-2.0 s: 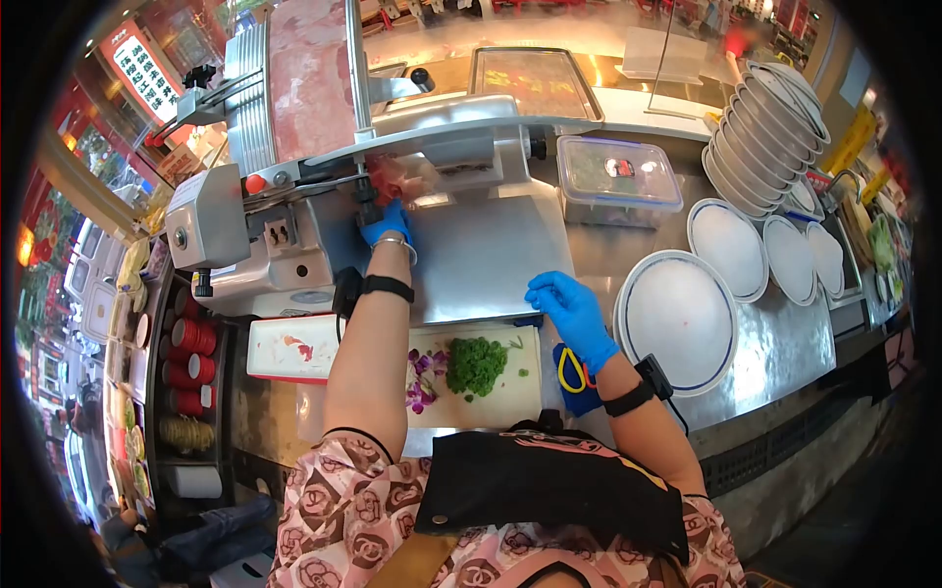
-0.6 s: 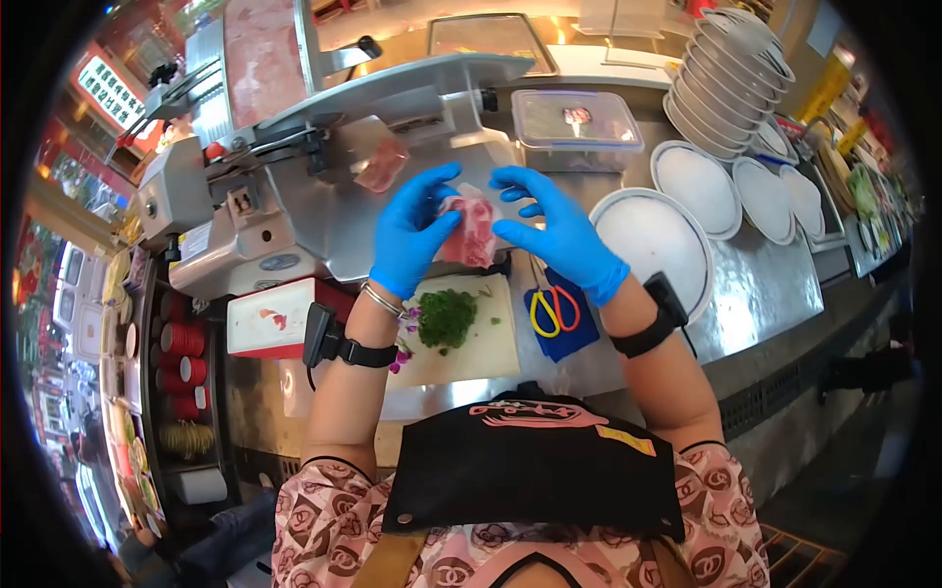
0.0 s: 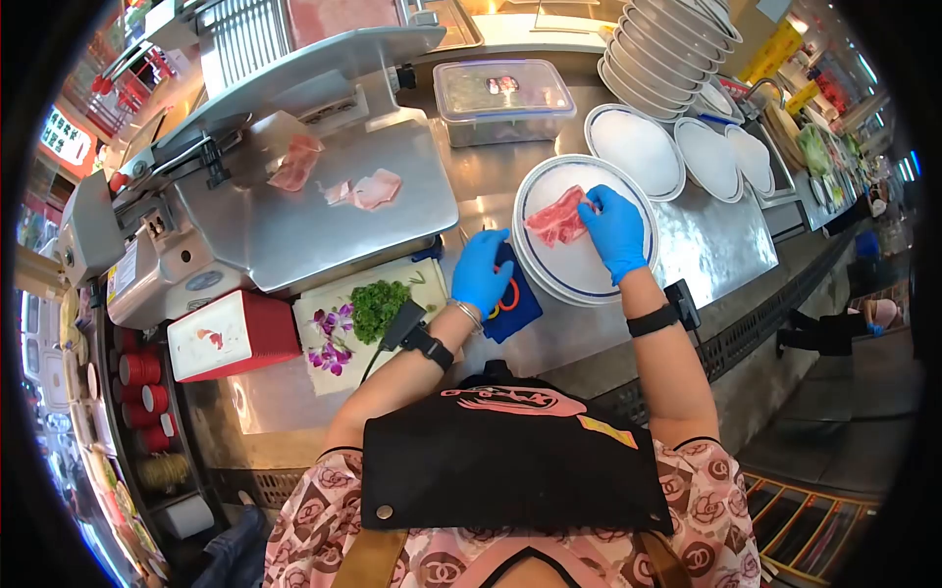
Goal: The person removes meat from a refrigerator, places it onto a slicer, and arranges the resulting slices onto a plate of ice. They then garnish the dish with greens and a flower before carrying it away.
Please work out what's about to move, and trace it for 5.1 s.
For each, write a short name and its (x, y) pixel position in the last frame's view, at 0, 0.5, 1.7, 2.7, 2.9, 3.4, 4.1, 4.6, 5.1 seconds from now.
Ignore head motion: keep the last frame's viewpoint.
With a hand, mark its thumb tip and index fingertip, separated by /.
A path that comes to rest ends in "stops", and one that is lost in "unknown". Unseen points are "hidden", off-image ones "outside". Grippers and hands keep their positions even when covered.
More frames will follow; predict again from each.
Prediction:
thin meat slice: (558, 218) (553, 218) (558, 197) stops
thin meat slice: (294, 162) (294, 162) (573, 249) (559, 230) stops
thin meat slice: hidden (261, 128) (261, 128) (300, 156) (383, 180) (566, 298) (570, 260) stops
pale meat scraps: (365, 190) (365, 190) (365, 190) (365, 190) (365, 190) (365, 190) (365, 190) (368, 189) (193, 338)
left hand: (510, 263)/(506, 230) (424, 233)/(418, 198) (540, 312)/(547, 278) (286, 173)/(287, 156) (370, 200)/(364, 190) (535, 290)/(536, 280) (541, 304)/(560, 287) (370, 196)/(367, 178) (228, 296)/(221, 277)
right hand: (580, 207)/(590, 205) (594, 213)/(605, 189) (590, 248)/(597, 241) (620, 290)/(609, 291) (562, 318)/(546, 317) (602, 277)/(574, 264) (588, 246)/(598, 233) (591, 271)/(594, 256) (540, 299)/(534, 287)

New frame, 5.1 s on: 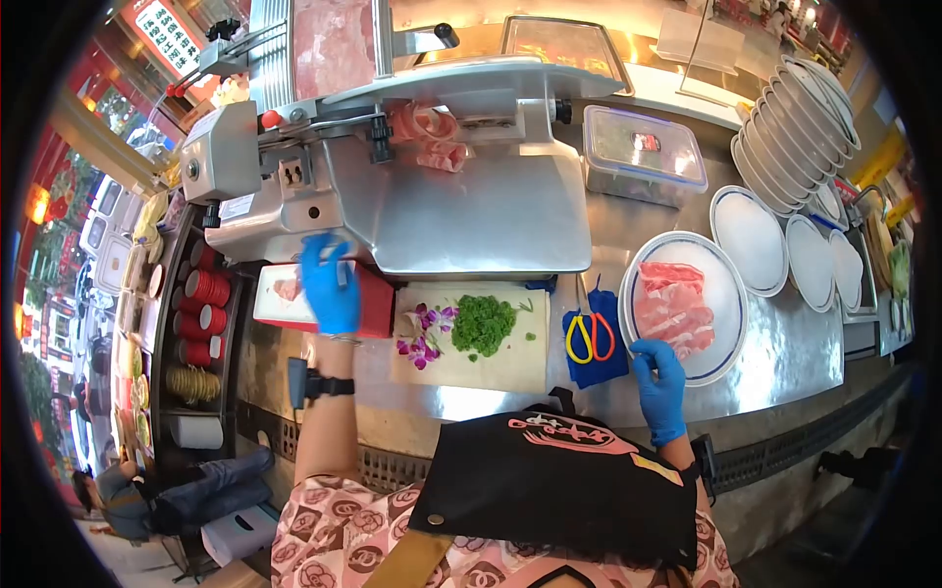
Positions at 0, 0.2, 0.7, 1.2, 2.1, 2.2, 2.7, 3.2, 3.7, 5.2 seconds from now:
thin meat slice: (442, 154) (442, 154) (615, 349) (695, 362) (673, 289) stops
thin meat slice: hidden hidden hidden hidden (447, 160) (447, 160) (421, 162) (543, 321) (665, 323) (692, 308)
thin meat slice: hidden hidden hidden hidden hidden hidden (453, 221) (453, 221) (453, 221) (461, 185)
left hand: (348, 264)/(348, 244) (427, 195)/(436, 175) (597, 333)/(603, 316) (643, 378)/(646, 366) (651, 381)/(674, 360) (598, 313)/(614, 296) (439, 198)/(437, 191) (527, 308)/(533, 299) (629, 324)/(632, 305) (460, 216)/(460, 185)
right hand: (640, 361)/(639, 349) (614, 365)/(612, 353) (631, 374)/(645, 327) (712, 353)/(717, 346) (723, 360)/(711, 370) (719, 364)/(706, 369) (587, 302)/(577, 301) (571, 314)/(540, 306) (688, 319)/(701, 306) (573, 216)/(562, 207)

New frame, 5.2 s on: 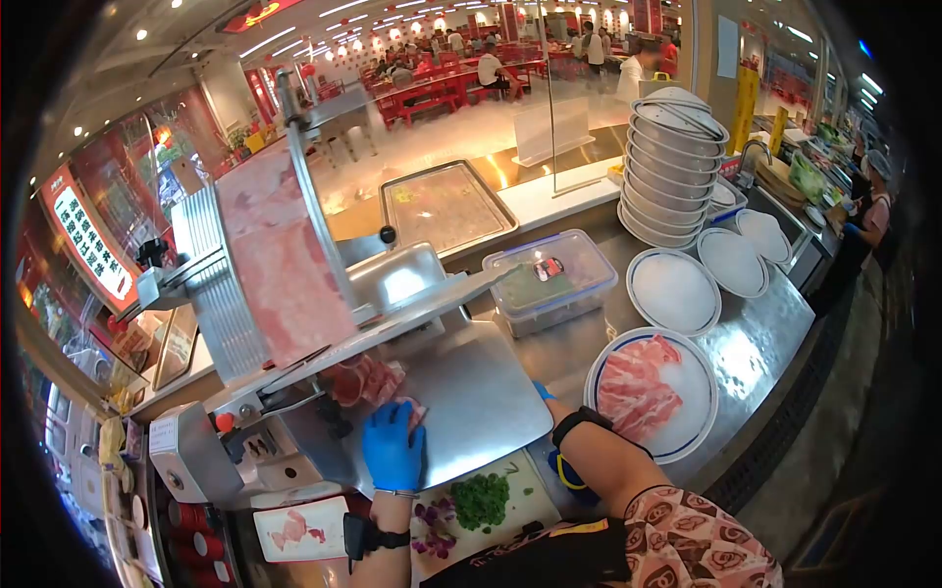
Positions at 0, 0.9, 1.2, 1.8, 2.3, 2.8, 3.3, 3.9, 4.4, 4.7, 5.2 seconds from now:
thin meat slice: (412, 412) (585, 490) (651, 464) (675, 426) (652, 421) stops
thin meat slice: hidden hidden hidden hidden (394, 378) (607, 455) (656, 438) (662, 425) stops
thin meat slice: hidden hidden hidden hidden hidden (421, 380) (421, 380) (421, 380) (417, 375) (663, 471) (682, 432)
left hand: (421, 433)/(410, 408) (554, 479)/(551, 468) (612, 474)/(610, 464) (649, 479)/(665, 458) (397, 393)/(384, 377) (580, 459)/(581, 436) (629, 459)/(623, 449) (641, 477)/(653, 450) (413, 401)/(416, 383) (642, 473)/(642, 457) (653, 481)/(654, 474)
right hand: (514, 374)/(501, 372) (613, 460)/(565, 475) (668, 444)/(665, 434) (680, 400)/(684, 380) (688, 432)/(674, 437) (626, 458)/(606, 448) (677, 430)/(676, 417) (679, 402)/(688, 384) (708, 432)/(708, 428) (686, 466)/(660, 437) (700, 418)/(698, 403)

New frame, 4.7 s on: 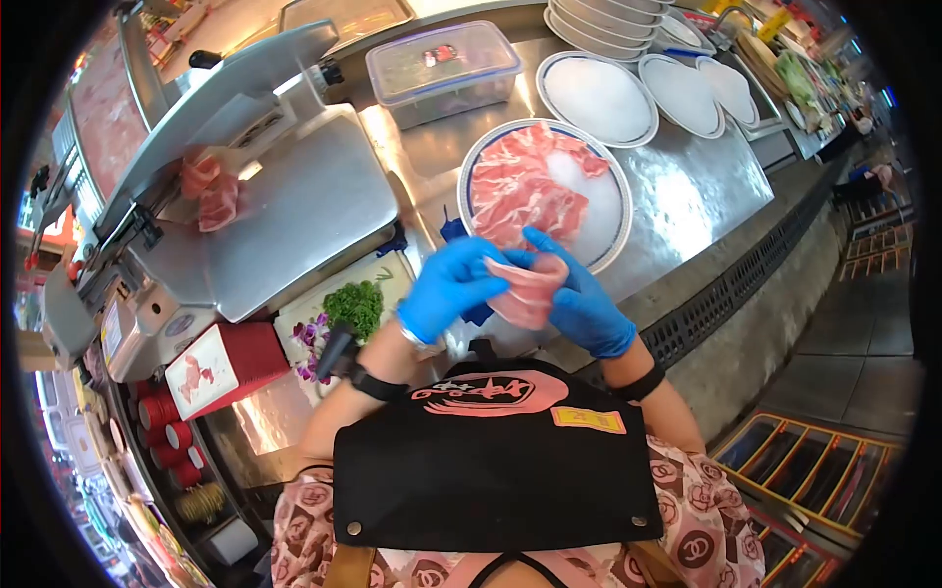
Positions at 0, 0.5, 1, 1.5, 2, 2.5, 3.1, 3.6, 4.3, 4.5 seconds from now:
thin meat slice: (527, 290) (576, 250) (569, 230) (519, 227) (519, 227) (519, 227) (519, 227) (519, 227) hidden hidden
thin meat slice: (218, 206) (218, 206) (218, 206) (218, 206) (265, 192) (531, 292) (557, 235) (512, 219) stops
thin meat slice: (202, 172) (202, 172) (202, 172) (202, 172) (202, 172) (202, 172) (202, 172) (202, 172) (238, 175) (409, 242)
left hand: (500, 287)/(500, 265) (540, 307)/(543, 299) (563, 303)/(581, 284) (320, 229)/(320, 200) (250, 201)/(248, 195) (513, 322)/(524, 309) (534, 312)/(559, 277) (345, 244)/(338, 211) (224, 178)/(232, 173) (390, 252)/(411, 215)
right hand: (557, 289)/(529, 241) (603, 237)/(603, 218) (583, 200)/(583, 176) (616, 244)/(602, 253) (520, 304)/(505, 304) (544, 267)/(545, 255) (568, 198)/(579, 183) (608, 249)/(595, 258) (525, 312)/(511, 312) (503, 304)/(485, 265)

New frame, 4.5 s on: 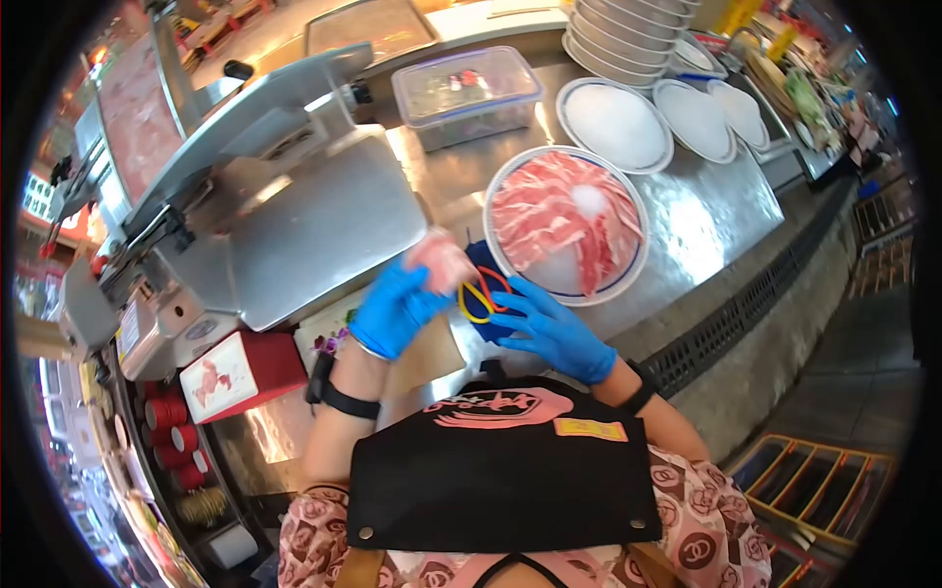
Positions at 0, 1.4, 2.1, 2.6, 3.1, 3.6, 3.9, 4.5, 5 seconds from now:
thin meat slice: (440, 262) (569, 256) (560, 256) stops
thin meat slice: hidden hidden hidden hidden hidden hidden hidden (240, 196) (271, 198)
left hand: (424, 271)/(443, 236) (543, 307)/(559, 278) (279, 259)/(275, 243) (262, 262)/(262, 256) (261, 260)/(260, 254) (260, 263)/(260, 257) (261, 263)/(260, 257) (251, 257)/(233, 242) (275, 204)/(246, 186)
right hand: (528, 323)/(511, 286) (597, 230)/(601, 217) (629, 278)/(621, 275) unknown

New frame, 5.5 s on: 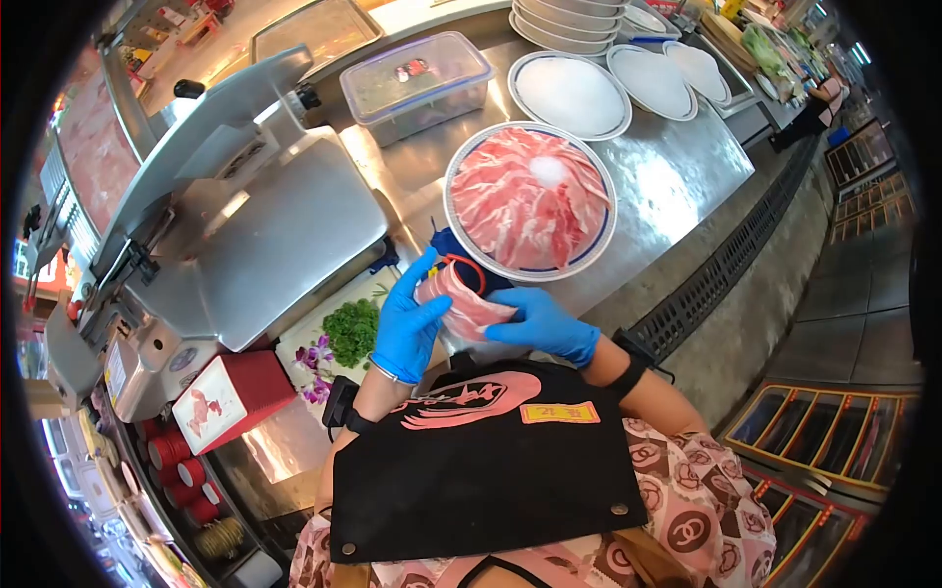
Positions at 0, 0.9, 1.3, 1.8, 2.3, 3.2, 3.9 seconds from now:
thin meat slice: (465, 306) (555, 229) (567, 226) (564, 229) (527, 267) (530, 269) (562, 237)
left hand: (450, 301)/(431, 251) (554, 296)/(565, 269) (545, 274)/(556, 246) (550, 217)/(562, 185) (509, 270)/(511, 250) (524, 276)/(527, 258) (557, 220)/(560, 204)
right hand: (488, 335)/(483, 318) (555, 208)/(551, 195) (609, 234)/(604, 237) (587, 244)/(578, 250) (585, 244)/(582, 245) (585, 245)/(594, 241) (591, 252)/(594, 244)

